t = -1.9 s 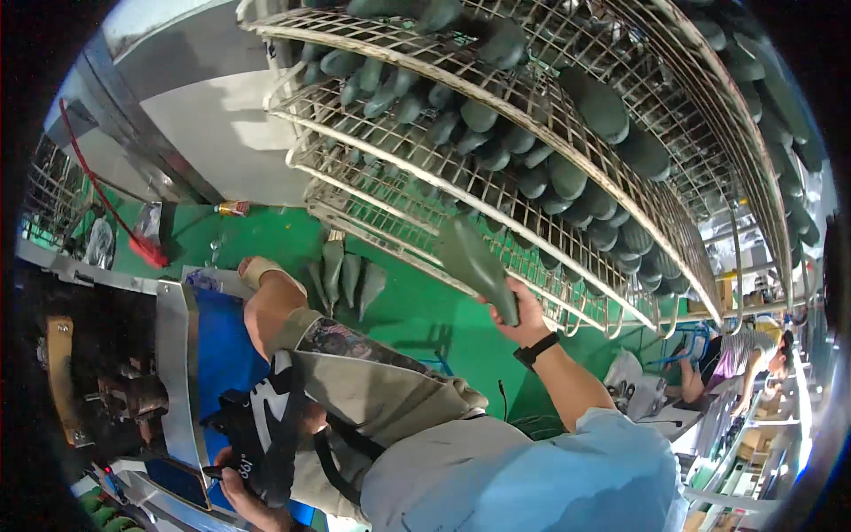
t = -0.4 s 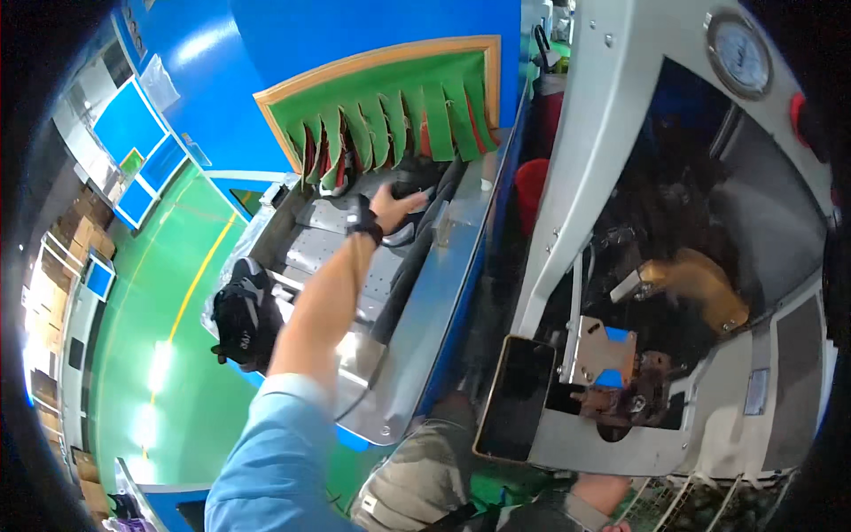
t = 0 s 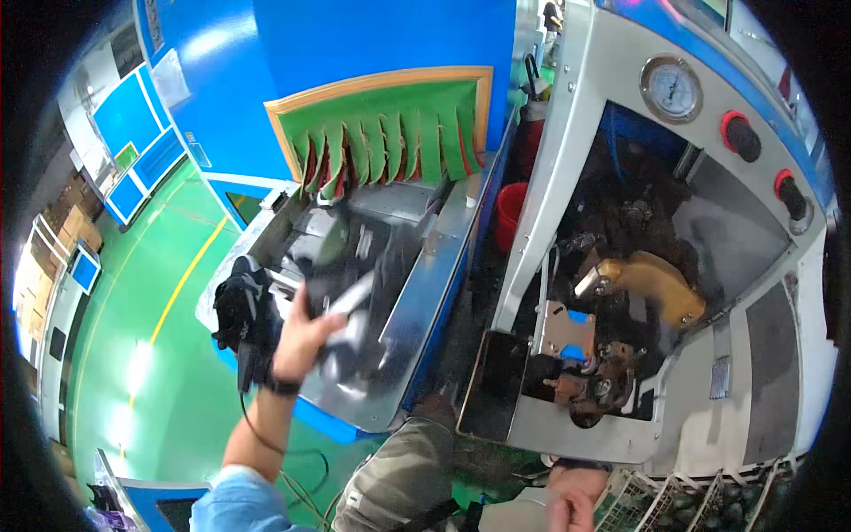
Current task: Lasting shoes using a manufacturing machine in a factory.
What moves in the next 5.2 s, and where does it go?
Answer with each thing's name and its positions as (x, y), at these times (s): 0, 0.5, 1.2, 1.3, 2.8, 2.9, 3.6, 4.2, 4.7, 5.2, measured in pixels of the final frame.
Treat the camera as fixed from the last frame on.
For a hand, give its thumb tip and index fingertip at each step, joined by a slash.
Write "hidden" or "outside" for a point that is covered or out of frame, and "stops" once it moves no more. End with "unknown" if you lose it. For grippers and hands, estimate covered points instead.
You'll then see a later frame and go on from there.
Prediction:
black sneaker with white side markings: (243, 313) (243, 313) (243, 313) (243, 313) (243, 313) (243, 313) (243, 313) (243, 313) (243, 313) (194, 324)
black sneaker with white side markings: (343, 286) (540, 499) (691, 386) (693, 381) outside outside (492, 514) (439, 474) (246, 312) (230, 315)
green plastic shoe last: (319, 237) (534, 457) (650, 351) (647, 345) (639, 414) (639, 414) outside hidden hidden hidden
left hand: (345, 322)/(339, 289) (511, 501)/(505, 475) (500, 519)/(486, 519) (500, 521)/(487, 521) (524, 516)/outside outside (444, 506)/(458, 485) (361, 449)/(394, 425) (209, 339)/(206, 330) (244, 344)/(229, 335)
right hand: (559, 507)/(573, 485) outside/(588, 511) (688, 398)/(720, 311) (688, 382)/(715, 297) outside/(594, 522) outside/(634, 454) outside outside outside (591, 498)/(582, 498)

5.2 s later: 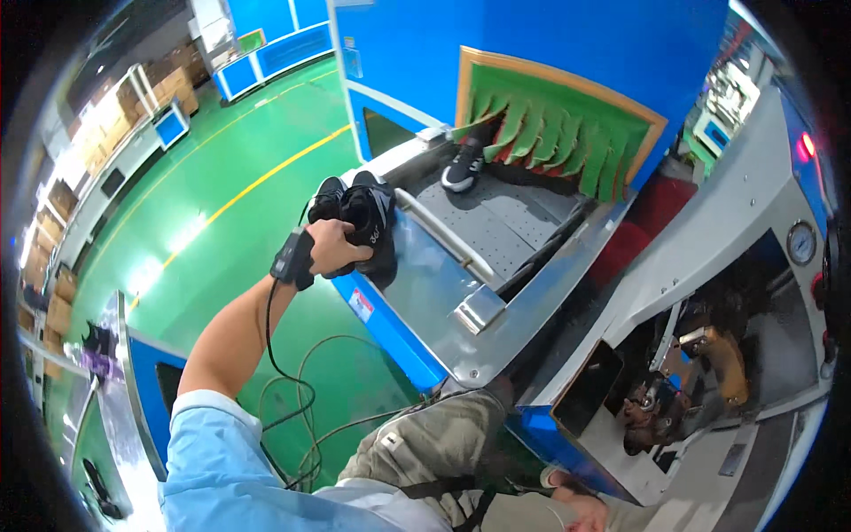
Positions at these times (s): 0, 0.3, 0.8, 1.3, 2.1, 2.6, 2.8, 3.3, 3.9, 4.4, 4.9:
black sneaker with white side markings: (327, 213) (166, 358) (93, 492) hidden hidden hidden hidden hidden hidden hidden hidden
black sneaker with white side markings: (370, 221) (195, 342) (107, 484) hidden hidden hidden hidden hidden hidden hidden hidden
black sneaker with white side markings: (464, 165) (464, 165) (464, 165) (469, 149) (511, 279) (559, 496) (570, 508) (661, 507) (715, 425) (715, 424) outside
green plastic shoe last: hidden hidden hidden hidden hidden hidden (573, 462) (656, 461) hidden hidden (693, 450)
left hand: (368, 254)/(348, 239) (207, 376)/(189, 363) (110, 408)/(103, 405) (458, 182)/(484, 166) (462, 333)/(464, 316) (538, 493)/(549, 474) (547, 495)/(535, 480) (563, 475)/(553, 479) (536, 512)/(523, 509) (530, 528)/(520, 522) (570, 484)/(582, 517)
right hand: (594, 518)/(583, 517) (573, 491)/(565, 491) (563, 468)/(567, 457) outside/(576, 529) (530, 489)/(540, 475) (517, 526)/(605, 506) outside/(607, 523) (667, 527)/(713, 482) (714, 406)/(745, 366) (725, 393)/(766, 360) outside

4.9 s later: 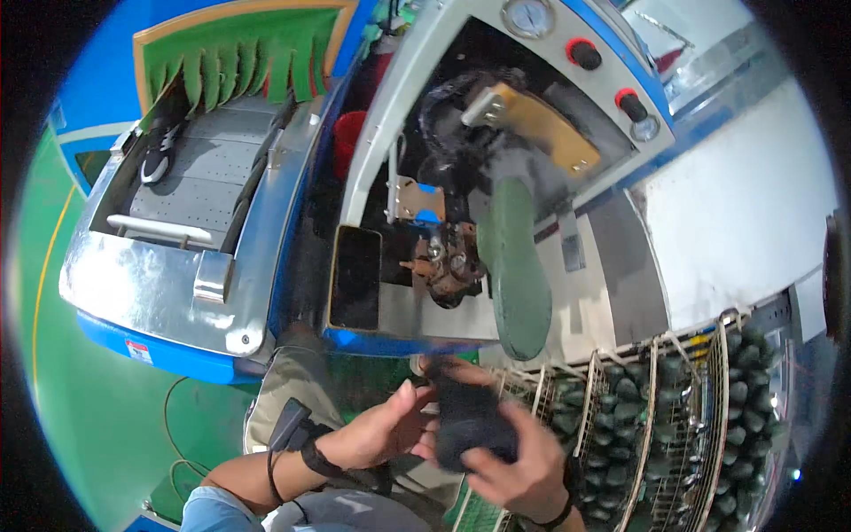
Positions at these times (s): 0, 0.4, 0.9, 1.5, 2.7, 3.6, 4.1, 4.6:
black sneaker with white side markings: (469, 419) (406, 436) (353, 400) (313, 398) (91, 259) stops
green plastic shoe last: (516, 270) (493, 246) (498, 523) hidden hidden hidden hidden hidden
black sneaker with white side markings: (160, 144) hidden hidden hidden (165, 125) (418, 457) (546, 322) (521, 231)
green plastic shoe last: hidden hidden hidden hidden hidden (389, 418) (500, 279) hidden
left hand: (406, 380)/(457, 395) (403, 461)/(391, 432) (330, 399)/(329, 384) (267, 390)/(274, 365) (175, 149)/(157, 168) (387, 470)/(380, 446) (435, 408)/(422, 416) (442, 304)/(447, 317)
right hand: (471, 463)/(477, 428) (517, 270)/(497, 230) outside outside (453, 417)/(449, 411) (421, 453)/(417, 423) (548, 334)/(576, 275) (509, 211)/(521, 164)

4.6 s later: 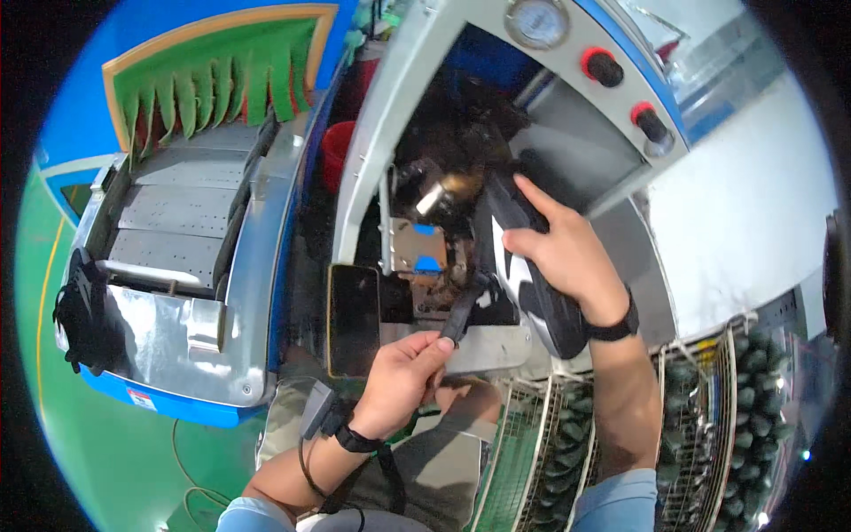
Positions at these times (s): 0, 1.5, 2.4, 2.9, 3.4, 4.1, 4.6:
black sneaker with white side markings: (85, 310) (85, 310) (85, 310) (85, 310) (72, 286) hidden hidden
black sneaker with white side markings: (529, 266) (416, 468) (443, 455) (188, 433) (98, 272) hidden hidden
left hand: (448, 342)/(454, 354) (412, 487)/(406, 465) (420, 485)/(410, 454) (101, 427)/(102, 394) (100, 330)/(90, 333) unknown
right hand: (515, 241)/(525, 184) (547, 357)/(539, 290) outside outside (525, 422)/(522, 414) (409, 372)/(407, 358) (477, 427)/(480, 413)

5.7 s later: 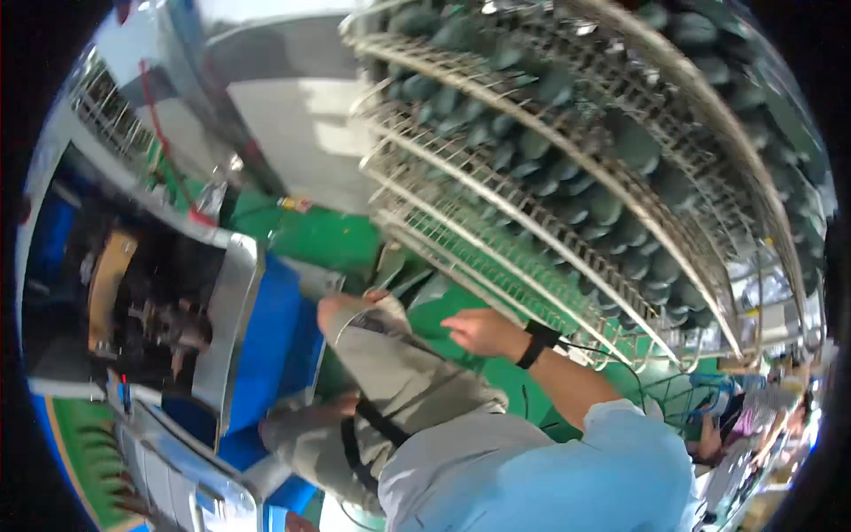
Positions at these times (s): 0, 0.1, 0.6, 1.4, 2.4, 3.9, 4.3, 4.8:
green plastic shoe last: (674, 186) (674, 186) (668, 181) (648, 221) (663, 245) outside stops
green plastic shoe last: hidden hidden hidden (727, 27) (727, 27) (727, 27) outside outside
left hand: (303, 520)/(291, 514) (298, 507)/(289, 502) (303, 467)/(296, 459) (268, 350)/(263, 331) (268, 276)/(271, 273) (252, 351)/(250, 344) (263, 330)/(258, 320) (258, 339)/(255, 340)
right hand: (459, 330)/(451, 321) (465, 314)/(456, 302) (672, 148)/(686, 158) (636, 180)/(660, 197) (702, 251)/(695, 274) outside outside outside

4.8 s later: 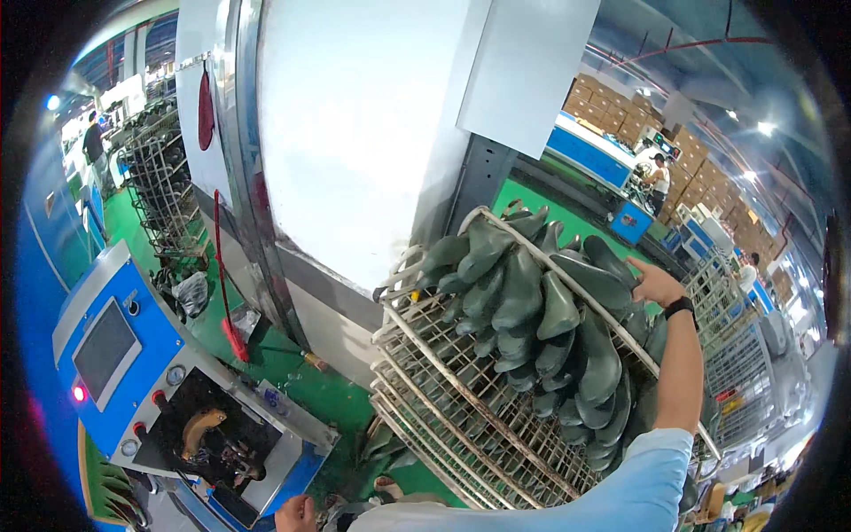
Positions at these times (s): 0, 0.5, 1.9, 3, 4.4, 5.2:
green plastic shoe last: (609, 262) (567, 223) hidden hidden hidden hidden
left hand: (311, 502)/(305, 497) (308, 502)/(304, 498) outside outside outside outside
right hand: (635, 299)/(629, 259) (592, 238)/(588, 218) (387, 507)/(397, 502) outside (399, 527)/(404, 526) (386, 476)/(388, 475)

